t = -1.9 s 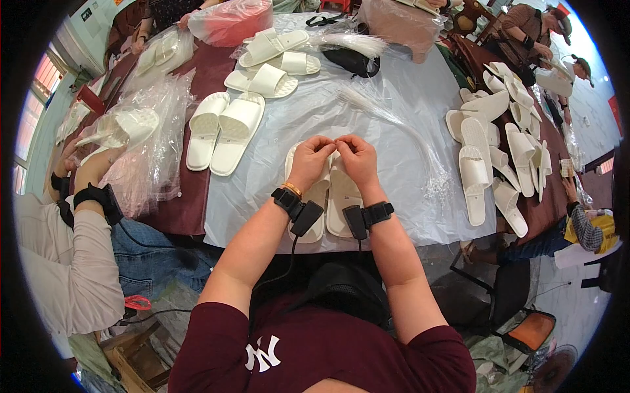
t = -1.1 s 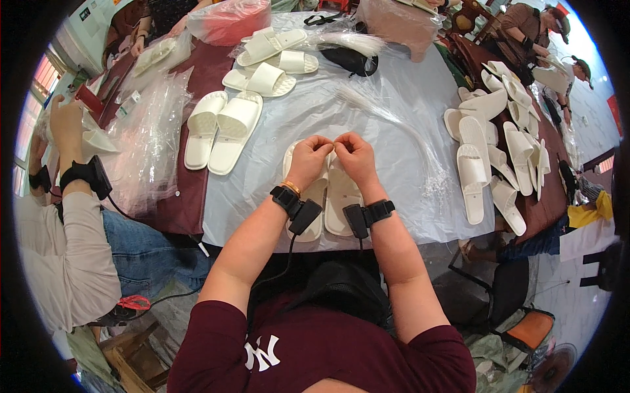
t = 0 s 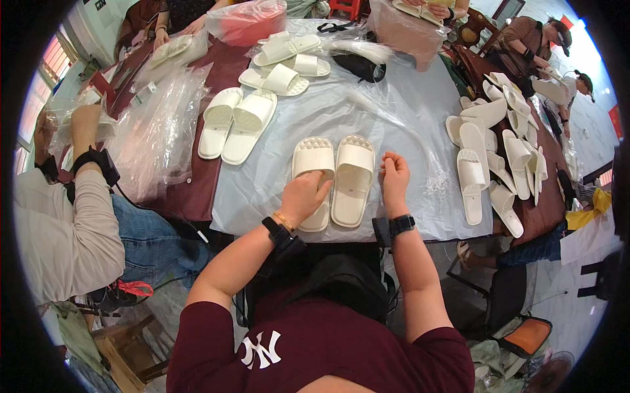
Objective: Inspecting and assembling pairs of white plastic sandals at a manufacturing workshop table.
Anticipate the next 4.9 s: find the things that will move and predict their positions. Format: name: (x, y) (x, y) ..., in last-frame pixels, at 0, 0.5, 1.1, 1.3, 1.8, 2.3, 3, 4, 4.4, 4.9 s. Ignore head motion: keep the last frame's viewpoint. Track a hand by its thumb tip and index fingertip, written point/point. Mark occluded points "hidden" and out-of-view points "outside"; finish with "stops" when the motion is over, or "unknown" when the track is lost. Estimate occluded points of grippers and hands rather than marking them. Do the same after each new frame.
white plastic sandal: (313, 183) (295, 160) (239, 123) stops
white plastic sandal: (352, 181) (331, 183) (283, 125) stops
white plastic sandal: (471, 186) (471, 186) (471, 186) (471, 186) (474, 180) (487, 118) (313, 154) (331, 138) (331, 138) (328, 134)
white plastic sandal: (472, 138) (472, 138) (472, 138) (472, 138) (472, 138) (417, 168) hidden (273, 157) stops
white plastic sandal: (505, 209) (505, 209) (505, 209) (505, 209) (505, 209) (505, 209) (505, 209) (504, 208) (498, 186) (464, 151)
white plastic sandal: (499, 170) (499, 170) (499, 170) (499, 170) (499, 170) (499, 170) (499, 170) (499, 170) (474, 84) (402, 163)
left hand: (331, 180)/(323, 178) (321, 165)/(313, 170) (288, 168)/(280, 147) (303, 184)/(296, 165) (306, 183)/(299, 169) (308, 185)/(301, 169) (302, 179)/(284, 151) (269, 147)/(266, 141) (255, 150)/(249, 137) (354, 178)/(358, 155)
right hand: (386, 159)/(384, 154) (379, 164)/(377, 161) (379, 168)/(377, 164) (442, 174)/(443, 166) (471, 169)/(475, 163) (476, 152)/(492, 123) (297, 150)/(301, 126) (495, 199)/(498, 196) (523, 176)/(522, 166) (484, 173)/(482, 150)

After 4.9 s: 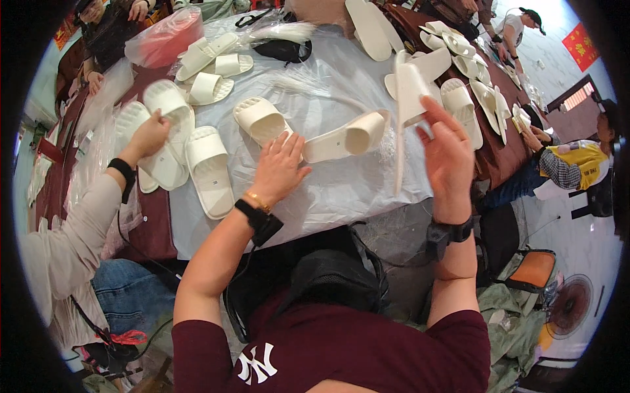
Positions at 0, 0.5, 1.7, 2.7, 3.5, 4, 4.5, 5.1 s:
white plastic sandal: (266, 128) (230, 125) (209, 139) stops
white plastic sandal: (408, 108) (335, 131) (312, 175) (308, 183) stops
white plastic sandal: (345, 138) (305, 158) (256, 182) (268, 187) stops
thin clear plastic tie: hidden hidden hidden (389, 113) (428, 101) (301, 184) (289, 204) (291, 206)
left hand: (304, 165)/(301, 141) (254, 166)/(251, 152) (237, 181)/(233, 169) (252, 186)/(246, 170) (253, 185)/(247, 170) (278, 181)/(285, 178) (260, 203)/(264, 214) (272, 214)/(272, 229)
right hand: (440, 126)/(432, 102) (361, 145)/(349, 112) (326, 163)/(323, 138) (389, 115)/(390, 116) (434, 97)/(430, 99) (324, 189)/(325, 185) (317, 210)/(318, 207) (314, 203)/(313, 198)

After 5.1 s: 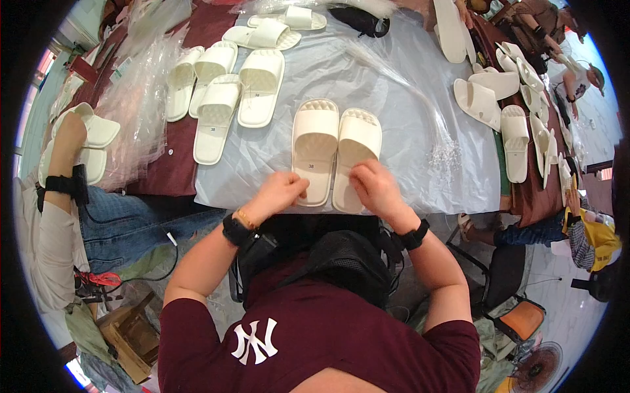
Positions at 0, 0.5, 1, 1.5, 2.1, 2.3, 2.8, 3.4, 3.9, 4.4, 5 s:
thin clear plastic tie: (329, 179) (343, 154) (340, 111) (343, 102) (349, 104) (349, 101) (348, 103) (352, 107) (352, 109) stops
left hand: (306, 181)/(301, 196) (311, 147)/(299, 163) (298, 104)/(287, 111) (303, 99)/(299, 100) (345, 102)/(342, 102) (345, 102)/(342, 102) (345, 103)/(343, 105) (348, 107)/(346, 106) (347, 109)/(344, 109) stops
right hand: (354, 182)/(355, 177) (380, 169)/(376, 159) (383, 116)/(386, 120) (383, 104)/(381, 106) (358, 101)/(354, 100) (355, 102)/(351, 100) (353, 104)/(349, 102) (356, 108)/(355, 107) (355, 110)/(354, 110) stops

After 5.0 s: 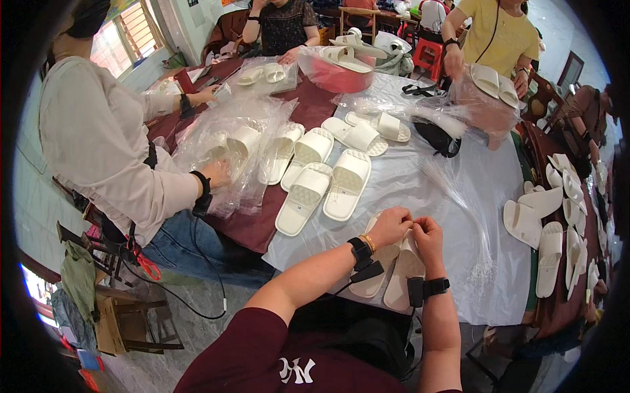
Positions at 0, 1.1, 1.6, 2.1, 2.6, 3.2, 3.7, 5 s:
white plastic sandal: (405, 269) (405, 269) (366, 240) (338, 146) stops
white plastic sandal: (374, 258) (371, 256) (335, 208) (304, 120) stops
white plastic sandal: (549, 258) (549, 258) (549, 258) (549, 258) (548, 255) (549, 249) (562, 245) (413, 252)
white plastic sandal: (573, 258) (573, 258) (573, 258) (573, 258) (573, 258) (573, 258) (530, 256) (380, 243)
left hand: (410, 222)/(407, 221) (393, 269)/(379, 260) (358, 216)/(353, 216) (352, 216)/(353, 197) (360, 243)/(363, 232) (362, 245)/(364, 236) (367, 243)/(368, 233) (360, 236)/(363, 220)
right hand: (415, 225)/(413, 224) (420, 229)/(419, 225) (433, 241)/(431, 238) (442, 237)/(439, 233) (536, 285)/(539, 288) (546, 269)/(542, 272) (562, 301)/(553, 296) (430, 255)/(434, 250)

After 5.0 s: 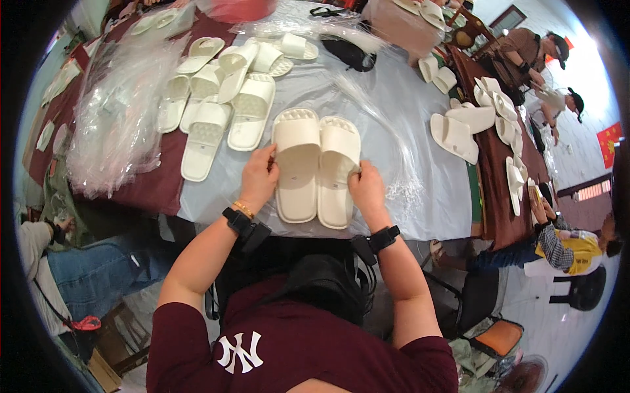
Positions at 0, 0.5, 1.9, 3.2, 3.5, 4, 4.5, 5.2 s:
thin clear plastic tie: hidden (406, 149) (443, 134) (323, 215) (307, 216) (291, 205) (289, 203) (305, 211)
left hand: (275, 164)/(275, 147) (273, 163)/(274, 148) (276, 169)/(274, 154) (307, 220)/(322, 216) (296, 218)/(309, 218) (281, 206)/(290, 202) (277, 200)/(286, 199) (280, 194)/(285, 197)
right hand: (357, 173)/(360, 168) (406, 150)/(408, 147) (442, 137)/(442, 137) (360, 197)/(361, 188) (389, 184)/(392, 171) (395, 181)/(397, 169) (359, 185)/(357, 168) (332, 230)/(334, 229)

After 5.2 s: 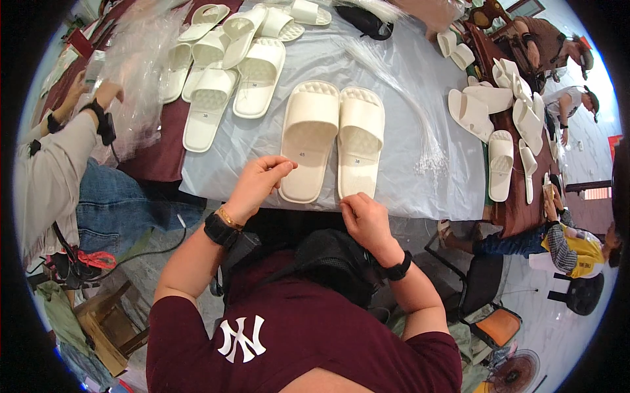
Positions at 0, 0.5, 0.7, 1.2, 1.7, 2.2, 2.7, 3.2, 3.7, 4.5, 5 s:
thin clear plastic tie: (317, 184) (310, 205) (314, 182) (326, 156) (316, 128) (324, 112) (322, 112) (341, 106) (364, 110) (356, 124) (363, 125)
left hand: (290, 166)/(295, 169) (293, 153)/(288, 160) (294, 149)/(288, 156) (289, 152)/(285, 142) (284, 106)/(282, 105) (298, 85)/(287, 87) (293, 89)/(285, 88) (334, 81)/(329, 81) (363, 105)/(355, 102) (360, 117)/(357, 116) (364, 118)/(362, 118)
right hand: (344, 205)/(346, 204) (327, 228)/(330, 226) (332, 213)/(336, 212) (360, 174)/(361, 175) (352, 149)/(353, 151) (348, 144)/(350, 147) (348, 145)/(350, 146) (348, 145)/(350, 145) (344, 148)/(349, 138) (342, 161)/(346, 146) (363, 164)/(361, 155)

